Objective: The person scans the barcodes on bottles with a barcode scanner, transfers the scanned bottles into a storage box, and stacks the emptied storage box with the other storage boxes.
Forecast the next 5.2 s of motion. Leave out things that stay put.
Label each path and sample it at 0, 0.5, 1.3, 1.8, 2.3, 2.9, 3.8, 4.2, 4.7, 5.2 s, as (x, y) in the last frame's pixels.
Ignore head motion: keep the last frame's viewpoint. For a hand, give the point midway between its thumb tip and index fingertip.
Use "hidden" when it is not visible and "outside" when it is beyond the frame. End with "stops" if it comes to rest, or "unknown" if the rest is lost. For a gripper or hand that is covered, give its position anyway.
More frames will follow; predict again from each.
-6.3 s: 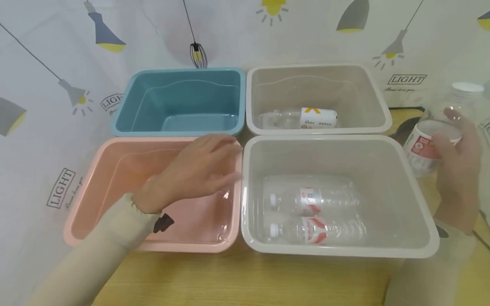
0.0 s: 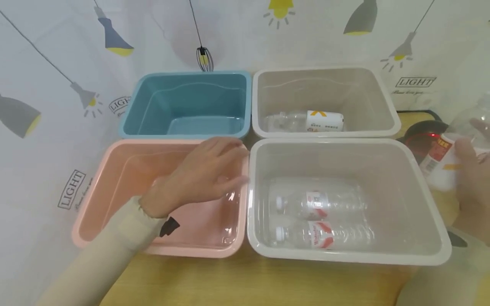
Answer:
clear bottle with white and orange label: hidden hidden (465, 146) (461, 144) (458, 144) (447, 141) (448, 134) (448, 131) (433, 106) (401, 87)

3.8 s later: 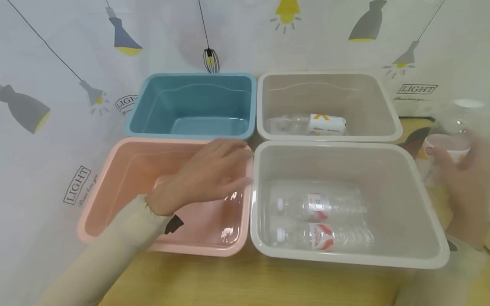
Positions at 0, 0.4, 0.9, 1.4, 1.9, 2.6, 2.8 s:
clear bottle with white and orange label: (449, 141) (449, 138) (435, 113) (404, 94) (349, 86) (328, 83) (327, 80)

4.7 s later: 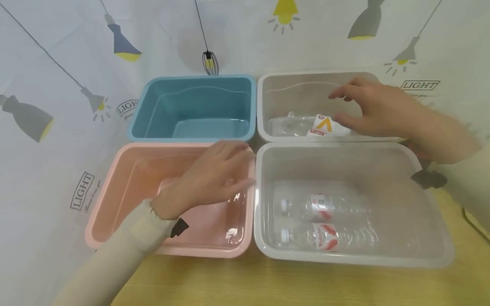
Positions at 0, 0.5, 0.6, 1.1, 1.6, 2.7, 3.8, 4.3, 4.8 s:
clear bottle with red and white label: (325, 206) (325, 206) (325, 206) (325, 206) (320, 203) (325, 188) (445, 138) (455, 145) (463, 151)

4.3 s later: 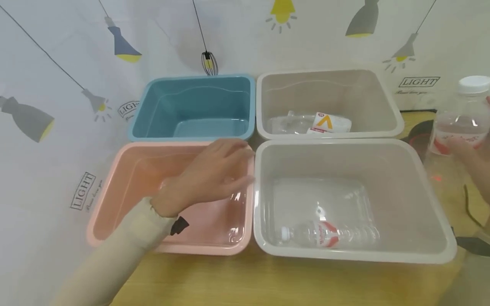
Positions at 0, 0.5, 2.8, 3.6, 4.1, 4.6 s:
clear bottle with red and white label: (455, 141) (464, 147) hidden (454, 146) (448, 147) (443, 146)

